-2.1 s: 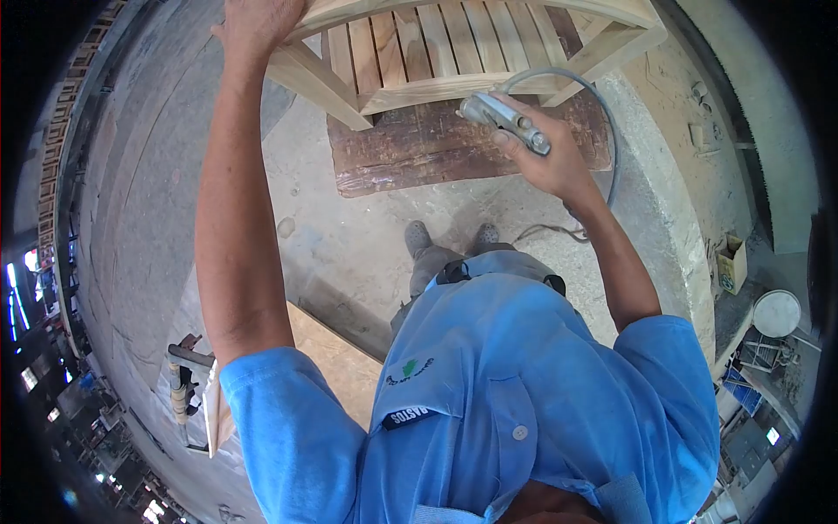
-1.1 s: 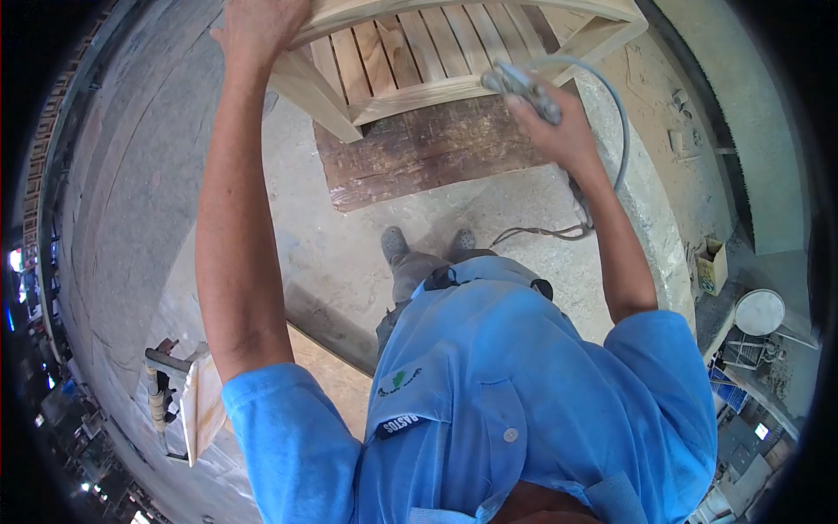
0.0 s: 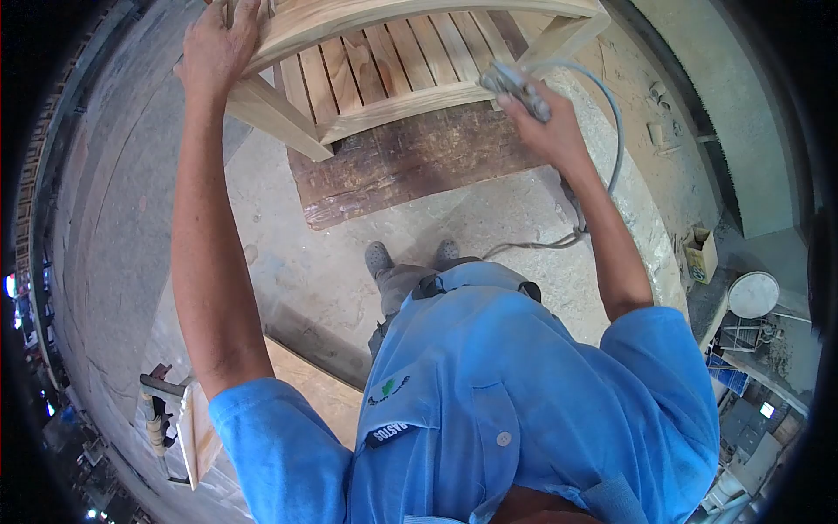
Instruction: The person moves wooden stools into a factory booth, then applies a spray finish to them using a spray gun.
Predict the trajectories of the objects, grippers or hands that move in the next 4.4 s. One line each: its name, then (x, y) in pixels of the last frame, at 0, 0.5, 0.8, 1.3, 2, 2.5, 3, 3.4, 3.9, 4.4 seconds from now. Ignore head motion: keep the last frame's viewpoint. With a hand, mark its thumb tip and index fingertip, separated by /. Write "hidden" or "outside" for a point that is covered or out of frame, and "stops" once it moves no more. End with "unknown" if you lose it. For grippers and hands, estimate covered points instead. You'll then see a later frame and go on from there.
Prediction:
metal spray gun with hose: (515, 89) (534, 72) (548, 109) (558, 119) (529, 74) (498, 26) (542, 106) (548, 115) (426, 165) (425, 114)
slatted wooden stool with shelf: (393, 52) (397, 49) (399, 49) (394, 45) (376, 43) (363, 48) (364, 54) (378, 45) (357, 47) (370, 39)
right hand: (502, 102)/(508, 74) (520, 88)/(525, 64) (534, 119)/(539, 93) (544, 127)/(550, 99) (512, 79)/(520, 59) (478, 31)/(488, 18) (527, 112)/(541, 89) (529, 124)/(542, 100) (422, 185)/(415, 144) (416, 130)/(410, 98)

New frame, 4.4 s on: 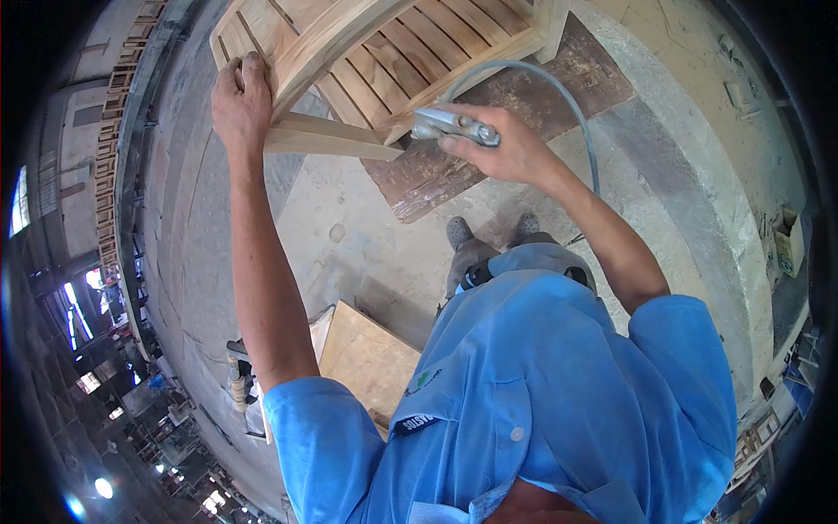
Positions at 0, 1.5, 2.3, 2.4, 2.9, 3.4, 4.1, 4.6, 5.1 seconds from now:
metal spray gun with hose: (453, 126) (421, 329) (604, 403) (624, 399) (607, 252) (518, 203) (481, 182) (564, 181) (418, 177)
slatted wooden stool with shelf: (386, 55) (415, 52) (415, 52) (415, 52) (415, 52) (380, 32) (346, 10) outside outside
left hand: (254, 58)/(237, 61) (153, 268)/(162, 246) (351, 276)/(357, 277) (349, 261)/(355, 259) (297, 152)/(289, 135) (310, 127)/(303, 110) (256, 60)/(254, 43) outside outside
right hand: (444, 146)/(438, 110) (417, 341)/(411, 313) (580, 393)/(628, 398) (601, 388)/(651, 394) (588, 255)/(617, 234) (499, 206)/(531, 185) (462, 181)/(499, 163) (541, 178)/(573, 163) (409, 195)/(422, 160)

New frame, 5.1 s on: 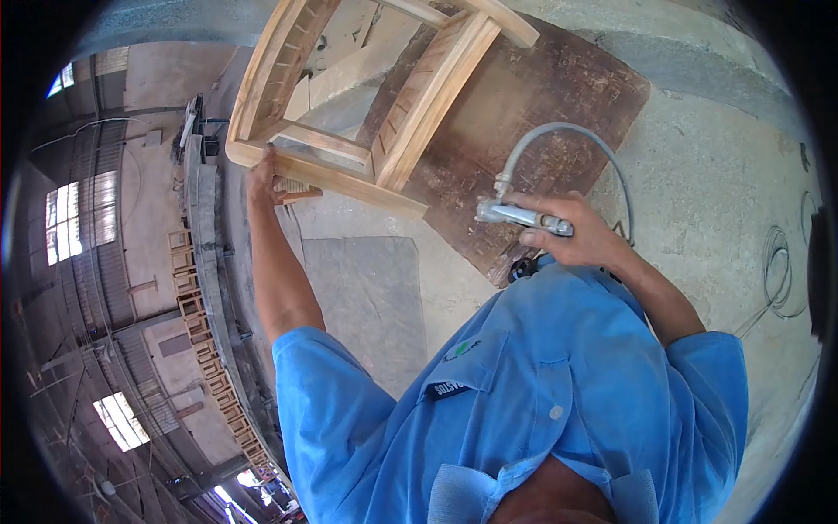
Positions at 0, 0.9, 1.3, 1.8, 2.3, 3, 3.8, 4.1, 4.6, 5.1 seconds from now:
metal spray gun with hose: (522, 216) (465, 22) outside (466, 40) (297, 103) (383, 146) (461, 159) (471, 159) (490, 160) (525, 192)
slatted wooden stool with shelf: (360, 94) (356, 89) (358, 77) (371, 84) (378, 70) (397, 80) (343, 82) (340, 90) (342, 84) (352, 85)
left hand: (271, 144)/(269, 157) (272, 149)/(270, 160) (269, 148)/(268, 157) (272, 140)/(276, 143) (272, 135)/(271, 135) (287, 124)/(280, 131) (283, 107)/(268, 121) (285, 108)/(265, 122) stops
right hand: (526, 236)/(514, 200) (456, 35)/(459, 12) outside (454, 55)/(455, 32) (289, 125)/(291, 94) (378, 163)/(379, 142) (454, 170)/(456, 161) (461, 165)/(465, 161) (480, 167)/(482, 164) (517, 201)/(515, 188)

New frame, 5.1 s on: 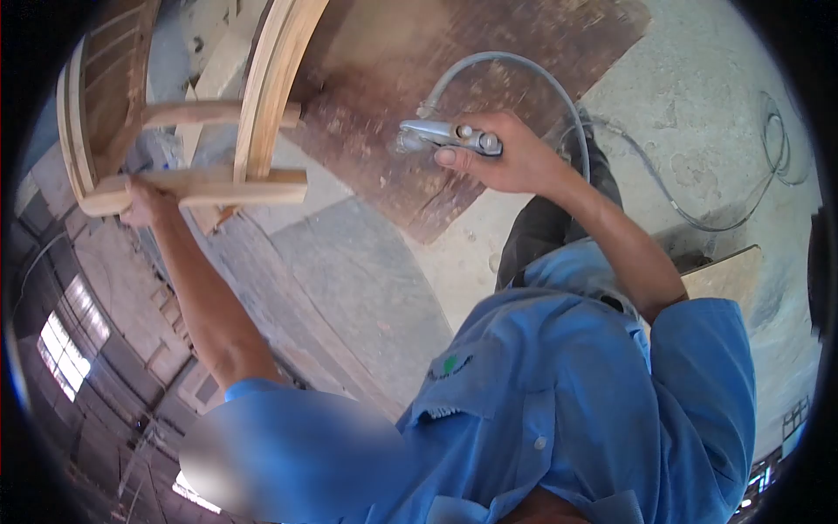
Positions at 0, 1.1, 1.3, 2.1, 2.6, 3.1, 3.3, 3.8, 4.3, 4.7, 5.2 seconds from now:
metal spray gun with hose: (448, 136) (540, 10) (588, 15) (441, 336) (701, 247) hidden hidden hidden hidden hidden hidden
slatted wooden stool with shelf: (187, 98) (216, 57) (231, 46) (261, 41) (265, 5) outside outside outside outside outside outside
worn brown turntable board: (452, 79) (452, 79) (452, 79) (452, 79) (452, 79) (436, 15) (480, 17) (491, 3) outside outside (483, 12)
left hand: (134, 170)/(127, 195) (132, 179)/(129, 197) (132, 181)/(130, 202) (122, 251)/(143, 220) (145, 249)/(163, 224) (502, 110)/(435, 74) (726, 149)/(610, 68) (558, 290)/(527, 187) (487, 281)/(463, 198) (507, 291)/(485, 225) (609, 329)/(602, 314)
right hand: (439, 157)/(431, 133) (525, 21)/(531, 2) (579, 31)/(578, 0) (467, 367)/(425, 308) (687, 317)/(675, 182) unknown

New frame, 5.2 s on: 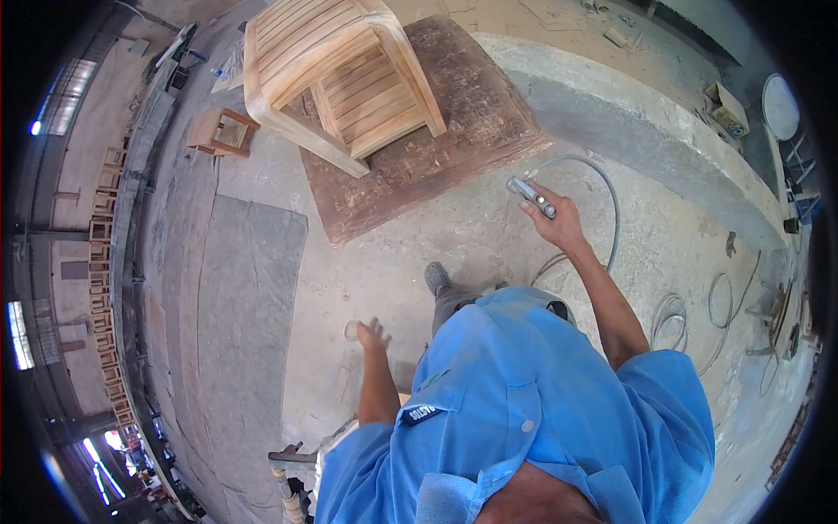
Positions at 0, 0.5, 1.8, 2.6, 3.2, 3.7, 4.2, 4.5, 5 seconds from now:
metal spray gun with hose: (530, 196) (521, 139) (313, 134) (421, 169) (351, 136) outside outside outside (351, 1)
slatted wooden stool with shelf: (340, 76) (340, 76) (340, 76) (331, 70) (300, 37) (298, 37) (306, 33) (301, 34) (308, 43)
left hand: (358, 319)/(364, 321) (403, 358)/(409, 359) (364, 302)/(367, 303) (278, 109)/(266, 103) (220, 22)/(224, 33) (227, 18)/(217, 19) (237, 12)/(228, 15) (243, 4)/(232, 8) outside/(232, 7)
right hand: (523, 205)/(530, 182) (512, 172)/(513, 126) (314, 166)/(307, 123) (407, 181)/(425, 154) (350, 151)/(356, 122) outside outside outside outside

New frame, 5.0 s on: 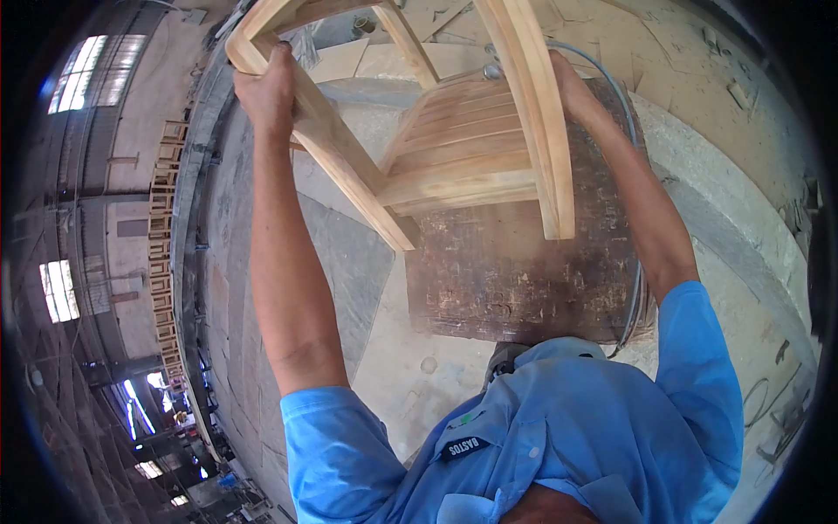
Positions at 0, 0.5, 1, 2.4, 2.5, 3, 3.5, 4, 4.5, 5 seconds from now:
metal spray gun with hose: (495, 64) (624, 136) (555, 169) (635, 370) (642, 371) (680, 349) (673, 323) (677, 378) (705, 450) (722, 457)
slatted wooden stool with shelf: (412, 105) (422, 65) (402, 74) (465, 331) (485, 333) (630, 359) (696, 364) (696, 372) (717, 407) (698, 422)
worn brown turntable board: (524, 220) (524, 220) (524, 220) (524, 220) (524, 220) (594, 269) (637, 313) (653, 358) (663, 370) (665, 446)
left hand: (283, 46)/(267, 55) (308, 29)/(288, 33) (305, 27)/(281, 33) (438, 265)/(406, 249) (450, 266)/(415, 251) (557, 318)/(540, 292) (555, 321)/(537, 295) (555, 328)/(535, 296) (548, 366)/(545, 351) (535, 398)/(529, 385)
right hand: (515, 66)/(516, 60) (614, 139)/(619, 145) (533, 162)/(535, 164) (634, 376)/(626, 367) (641, 378)/(634, 368) (682, 358)/(674, 342) (673, 335)/(659, 329) (672, 393)/(671, 372) (699, 464)/(712, 436) (713, 469)/(725, 442)

